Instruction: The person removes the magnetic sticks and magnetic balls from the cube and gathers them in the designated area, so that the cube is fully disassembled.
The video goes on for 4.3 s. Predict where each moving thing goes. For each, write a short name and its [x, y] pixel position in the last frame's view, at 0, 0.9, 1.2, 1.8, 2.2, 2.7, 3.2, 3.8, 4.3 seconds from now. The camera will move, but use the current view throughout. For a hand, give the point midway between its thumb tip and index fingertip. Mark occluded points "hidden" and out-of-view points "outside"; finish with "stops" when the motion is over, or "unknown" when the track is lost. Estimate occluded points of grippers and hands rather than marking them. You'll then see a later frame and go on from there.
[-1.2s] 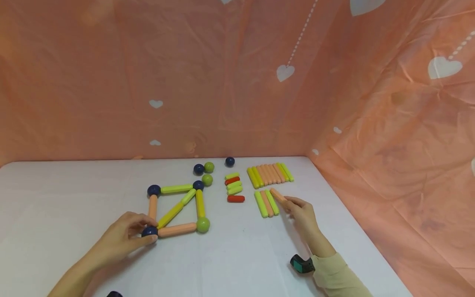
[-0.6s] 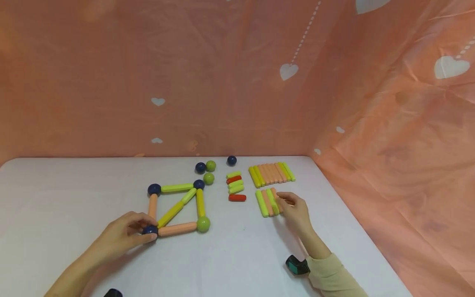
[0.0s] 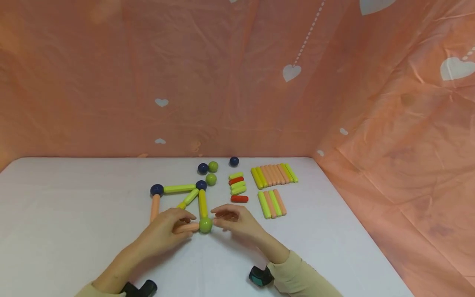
green magnetic ball: [206, 225] [206, 224] [205, 224] [207, 226] [216, 219] [226, 174] [226, 168] stops
left hand: [191, 228] [187, 231] [187, 230] [188, 232] [184, 233] [172, 232] [164, 238] [165, 235] [162, 233]
right hand: [210, 218] [196, 229] [194, 227] [192, 224] [204, 223] [219, 172] [222, 166] [219, 176] [197, 198]

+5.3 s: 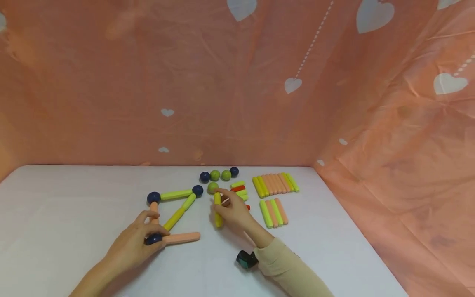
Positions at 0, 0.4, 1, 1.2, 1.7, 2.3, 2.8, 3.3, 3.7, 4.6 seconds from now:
long yellow magnetic stick: [217, 210] [255, 208] [288, 210] stops
long peach magnetic stick: [181, 238] [180, 242] [180, 242] [180, 242] [180, 242] [183, 238] [184, 242] [235, 217] [280, 202] [291, 207]
dark blue magnetic ball: [154, 239] [153, 239] [152, 244] [153, 244] [154, 243] [155, 241] [157, 241] [157, 246] [164, 249] [186, 255]
long yellow magnetic stick: [174, 219] [175, 221] [175, 221] [175, 221] [175, 221] [175, 221] [176, 221] [177, 224] [180, 226] [184, 231]
long peach magnetic stick: [154, 214] [156, 215] [156, 215] [156, 215] [156, 215] [156, 215] [159, 216] [159, 219] [160, 222] [168, 243]
long lime magnetic stick: [176, 195] [179, 196] [179, 196] [179, 196] [179, 196] [179, 196] [181, 195] [182, 198] [180, 199] [166, 207]
dark blue magnetic ball: [197, 191] [201, 193] [201, 193] [201, 193] [201, 193] [201, 193] [203, 192] [203, 194] [202, 193] [180, 192]
right hand: [210, 199] [249, 198] [282, 202] [279, 198] [225, 214] [183, 236] [186, 238] [234, 216] [279, 203] [281, 203]

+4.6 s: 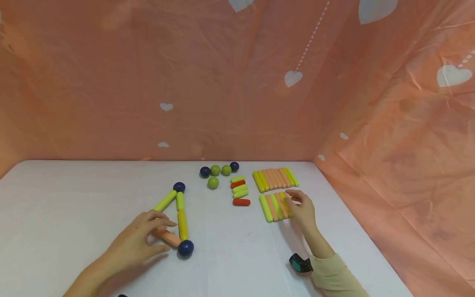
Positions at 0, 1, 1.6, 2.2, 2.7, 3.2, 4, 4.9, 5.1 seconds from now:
dark blue magnetic ball: [186, 248] [202, 236] [204, 228] [207, 224] [208, 219] [223, 219] [244, 199] [223, 178] [220, 179]
long yellow magnetic stick: [183, 225] [183, 219] [184, 216] stops
short lime magnetic stick: [180, 200] [167, 204] stops
long peach magnetic stick: [168, 237] [176, 238] [178, 234] stops
long lime magnetic stick: [165, 202] [154, 213] stops
dark blue magnetic ball: [179, 187] [158, 194] stops
left hand: [170, 240] [161, 238] [163, 237] [163, 236] [163, 235] [163, 235] [157, 237] stops
right hand: [281, 198] [190, 239] [191, 230] [192, 226] [190, 217] [205, 220] [238, 197] [221, 175] [219, 177]

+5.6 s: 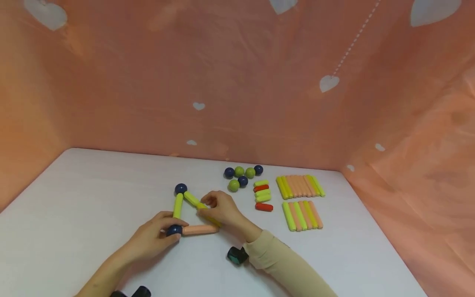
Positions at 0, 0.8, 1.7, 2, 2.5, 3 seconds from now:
long yellow magnetic stick: [210, 215] [248, 205] [321, 206] [322, 213] stops
short lime magnetic stick: [191, 199] [191, 199] [191, 199] [191, 199] [198, 204] [202, 206]
long lime magnetic stick: [178, 208] [178, 208] [178, 208] [178, 208] [184, 210] [189, 209]
dark blue magnetic ball: [181, 189] [181, 189] [181, 189] [181, 189] [190, 191] [196, 192]
right hand: [197, 208] [236, 202] [316, 200] [318, 207] [292, 195] [236, 193]

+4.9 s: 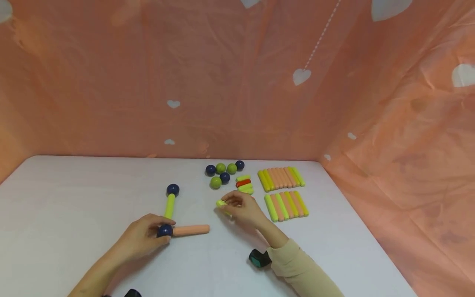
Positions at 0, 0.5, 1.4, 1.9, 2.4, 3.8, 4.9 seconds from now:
short lime magnetic stick: [223, 206] [247, 206] stops
long peach magnetic stick: [191, 230] [191, 230] [193, 235] [219, 232] [241, 223] [306, 201] [306, 202]
dark blue magnetic ball: [165, 232] [165, 234] [168, 233] [180, 236] [165, 230] [179, 226] [210, 221]
long lime magnetic stick: [169, 209] [168, 209] [161, 210] [153, 214] [144, 216] [157, 219] [185, 224]
dark blue magnetic ball: [173, 190] [169, 191] [156, 194] [140, 201] [127, 206] [131, 209] [163, 226]
left hand: [170, 233] [167, 234] [170, 235] [179, 236] [166, 232] [170, 221] [180, 227]
right hand: [219, 205] [242, 205] [190, 237] [215, 235] [238, 226] [303, 197] [201, 222]

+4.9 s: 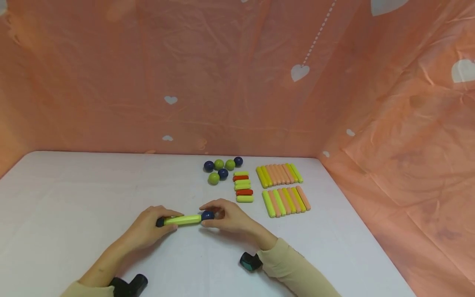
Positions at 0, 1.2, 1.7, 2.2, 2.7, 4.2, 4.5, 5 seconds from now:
dark blue magnetic ball: [208, 217] [199, 178] [190, 174] [183, 174] [173, 181] stops
long lime magnetic stick: [183, 220] [180, 221] [180, 222] [181, 221] [184, 224] [307, 192] [308, 197] [312, 206]
left hand: [177, 222] [169, 222] [157, 225] [159, 225] stops
right hand: [199, 218] [199, 179] [191, 176] [190, 183] [181, 227] [303, 192] [306, 197] [279, 187]

